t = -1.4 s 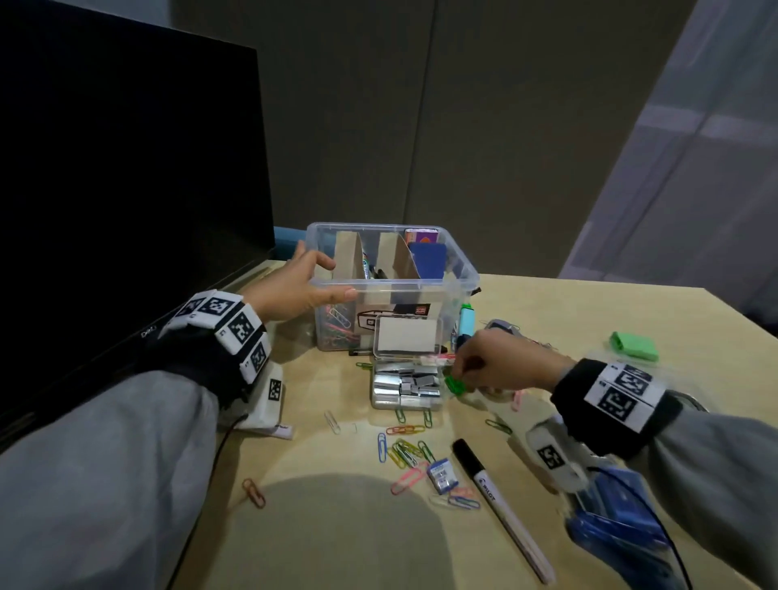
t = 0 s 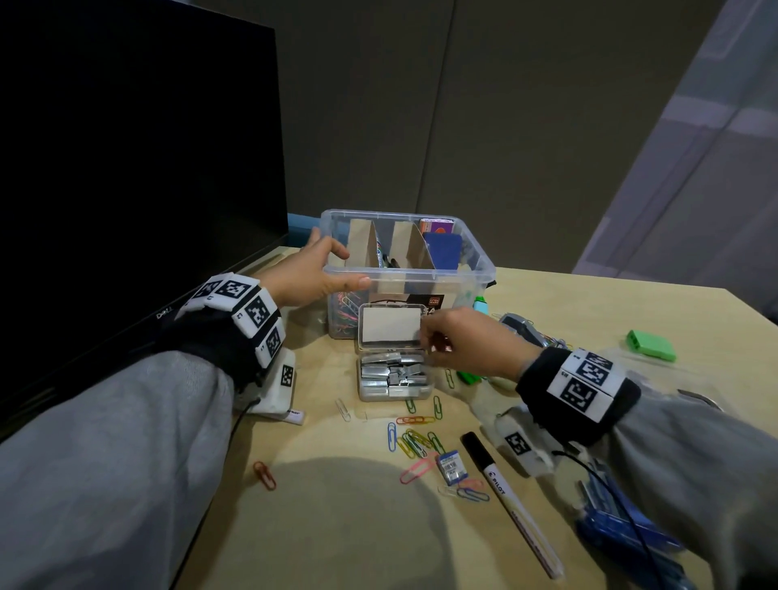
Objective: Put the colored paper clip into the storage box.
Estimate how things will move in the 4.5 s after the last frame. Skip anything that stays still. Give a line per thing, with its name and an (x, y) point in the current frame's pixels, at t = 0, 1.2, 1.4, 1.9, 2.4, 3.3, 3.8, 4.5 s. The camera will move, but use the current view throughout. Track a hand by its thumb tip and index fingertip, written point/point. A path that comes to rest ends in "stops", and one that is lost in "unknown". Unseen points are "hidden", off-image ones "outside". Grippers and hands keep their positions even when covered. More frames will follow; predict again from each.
white marker with black cap: (511, 502) (511, 502) (511, 502) (511, 502) (511, 502) (511, 502) (518, 538) (487, 414)
bunch of colored paper clips: (413, 440) (434, 429) (428, 427) (413, 426) (418, 382) (423, 229) hidden hidden
right hand: (426, 355)/(424, 351) (421, 409)/(438, 401) (404, 475)/(434, 412) (432, 436)/(415, 423) (423, 392)/(425, 387) (417, 256)/(423, 263) (480, 465)/(529, 460) (449, 327)/(472, 351)

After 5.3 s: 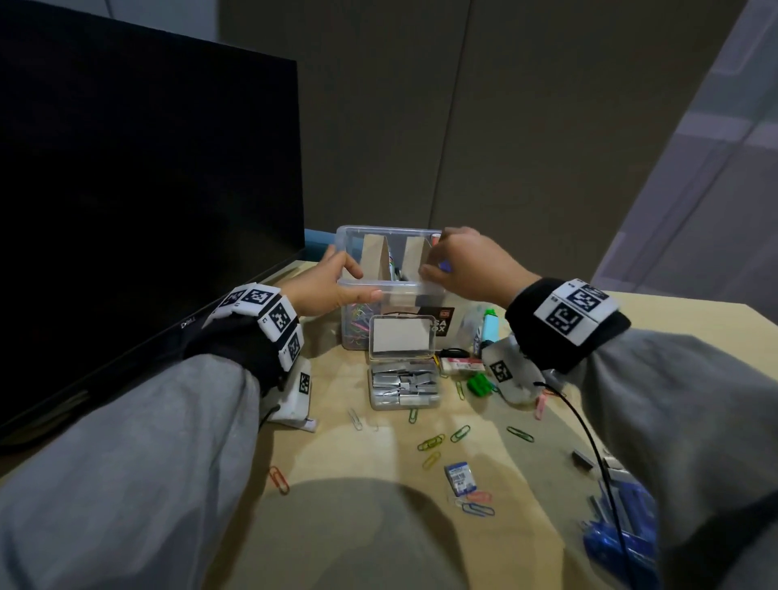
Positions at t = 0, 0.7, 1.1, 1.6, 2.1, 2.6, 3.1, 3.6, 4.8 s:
small blue and white card: (461, 478) (461, 478) (451, 472) (490, 433) hidden hidden hidden hidden (500, 424)
left hand: (381, 292)/(363, 278) (381, 291)/(363, 275) (382, 292)/(362, 277) (386, 293)/(363, 278) (384, 291)/(364, 274) (393, 341)/(390, 329) (336, 457)/(369, 422) (401, 463)/(398, 449) (389, 375)/(384, 381)
right hand: (420, 265)/(433, 275) (463, 473)/(450, 444) (454, 479)/(442, 448) (483, 423)/(483, 413) (488, 477)/(474, 438) (457, 469)/(458, 439) (452, 426)/(420, 413) (478, 458)/(472, 420) (440, 379)/(446, 380)

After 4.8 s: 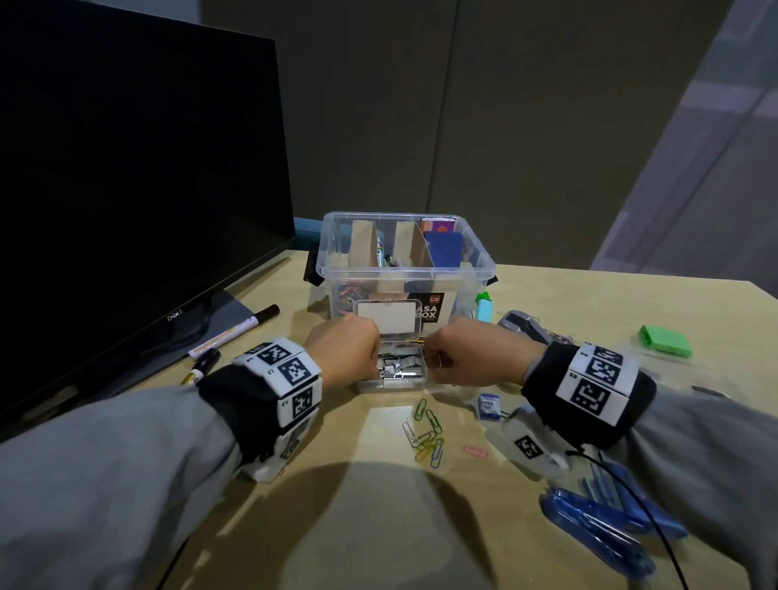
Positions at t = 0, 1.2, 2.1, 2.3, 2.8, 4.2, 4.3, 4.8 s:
bunch of green, yellow and blue paper clips: (425, 435) (425, 435) (441, 434) (441, 435) (443, 438) (437, 427) stops
left hand: (377, 362)/(372, 368) (399, 389)/(414, 394) (436, 461)/(437, 408) (461, 468)/(443, 405) (444, 439)/(454, 423) (432, 414)/(407, 399) (399, 457)/(389, 427) (413, 429)/(426, 409)
right hand: (429, 366)/(435, 366) (459, 412)/(454, 393) (461, 361)/(490, 367) (471, 249)/(483, 254) (452, 260)/(445, 270) stops

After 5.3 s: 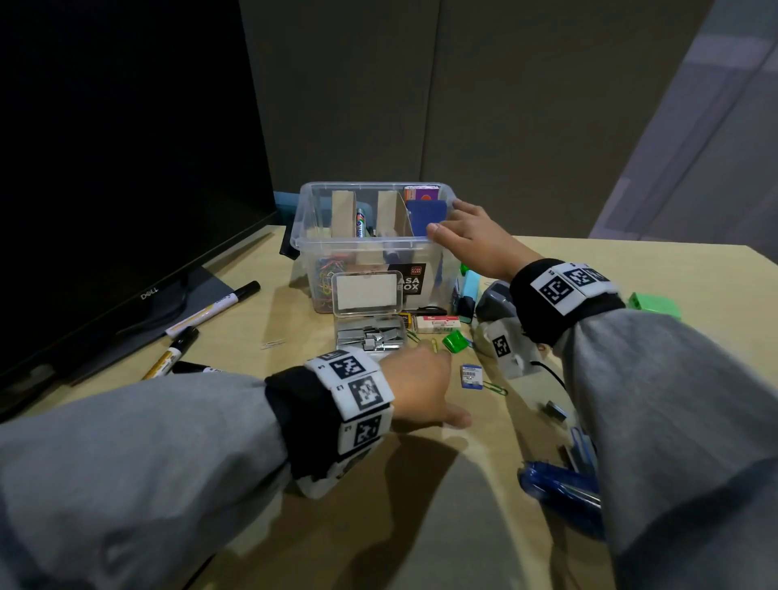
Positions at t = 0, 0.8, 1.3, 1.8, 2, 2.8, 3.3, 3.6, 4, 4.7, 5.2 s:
bunch of green, yellow and blue paper clips: (427, 397) (439, 399) (445, 408) (440, 405) hidden hidden hidden hidden hidden hidden hidden
left hand: (471, 421)/(438, 373) (447, 423)/(442, 383) (442, 408)/(444, 397) (447, 392)/(452, 392) (449, 338)/(453, 335) (439, 329)/(427, 326) (464, 420)/(458, 400) (463, 411)/(463, 412) (455, 399)/(445, 404) (338, 210)/(338, 214) (426, 219)/(416, 214)

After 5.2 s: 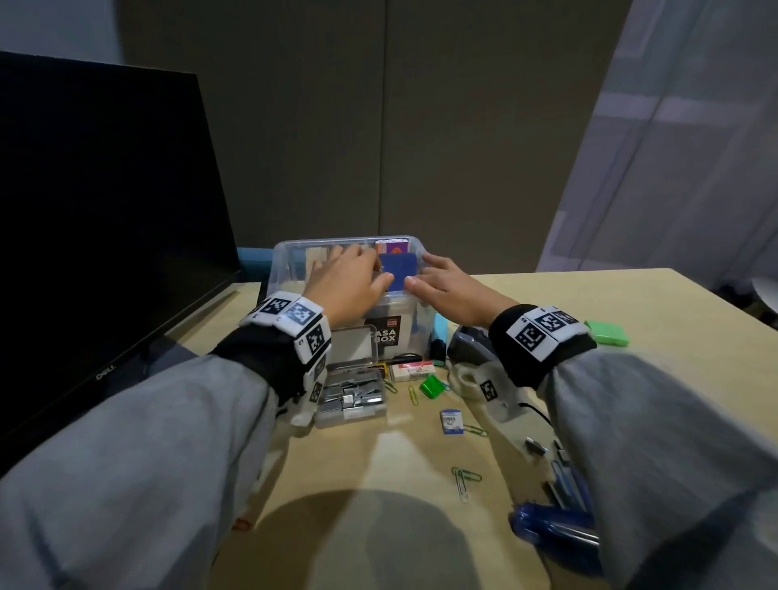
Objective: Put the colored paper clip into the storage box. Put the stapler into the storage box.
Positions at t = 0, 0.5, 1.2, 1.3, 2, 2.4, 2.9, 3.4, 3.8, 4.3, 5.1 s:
gray stapler: (470, 347) (482, 350) (487, 282) (487, 251) (401, 267) (393, 279) hidden hidden hidden hidden hidden
teal highlighter: (439, 338) (439, 338) (439, 338) (439, 338) (439, 338) (439, 338) (439, 338) (439, 338) (452, 348) (480, 352) (371, 217)
left hand: (392, 272)/(382, 267) (395, 261)/(393, 249) (381, 268)/(396, 246) (381, 268)/(396, 248) (374, 275)/(379, 235) (375, 277)/(383, 240) (377, 273)/(395, 252) (388, 261)/(395, 251) (387, 263)/(396, 252) (390, 261)/(396, 251) (384, 235)/(368, 231)
right hand: (405, 280)/(396, 286) (461, 332)/(474, 316) (462, 266)/(483, 264) (464, 229)/(481, 219) (388, 262)/(401, 246) (382, 282)/(404, 276) (437, 260)/(423, 269) (478, 326)/(435, 315) (467, 357)/(444, 339) (485, 356)/(477, 342) (437, 224)/(440, 199)

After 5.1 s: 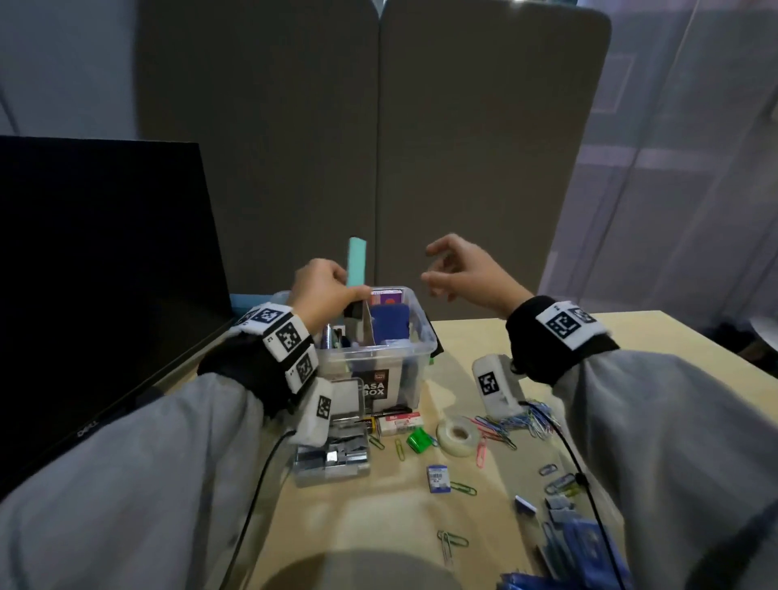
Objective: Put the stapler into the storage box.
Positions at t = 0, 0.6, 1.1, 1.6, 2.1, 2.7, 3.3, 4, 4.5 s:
teal highlighter: (356, 273) hidden hidden hidden hidden hidden hidden hidden (362, 340)
clear plastic storage box: (355, 352) (305, 346) (298, 340) (300, 340) (315, 343) (357, 347) stops
small green cap: hidden (427, 356) (422, 355) (419, 375) (451, 415) (452, 434) hidden hidden (474, 442)
bunch of pink, blue and yellow paper clips: hidden (413, 381) (413, 381) (416, 393) (433, 422) (439, 443) (446, 450) (438, 447) (439, 432)
left hand: (371, 287)/(356, 283) (342, 309)/(334, 326) (328, 307)/(326, 320) (328, 307)/(325, 321) (345, 309)/(345, 324) (388, 313)/(386, 327) (389, 318)/(390, 308) (399, 351)/(404, 346) (419, 378)/(425, 376)
right hand: (421, 276)/(424, 253) (419, 335)/(395, 329) (433, 347)/(419, 337) (433, 371)/(401, 363) (464, 416)/(422, 408) (451, 455)/(435, 434) (454, 460)/(436, 440) (448, 461)/(443, 439) (444, 437)/(436, 439)

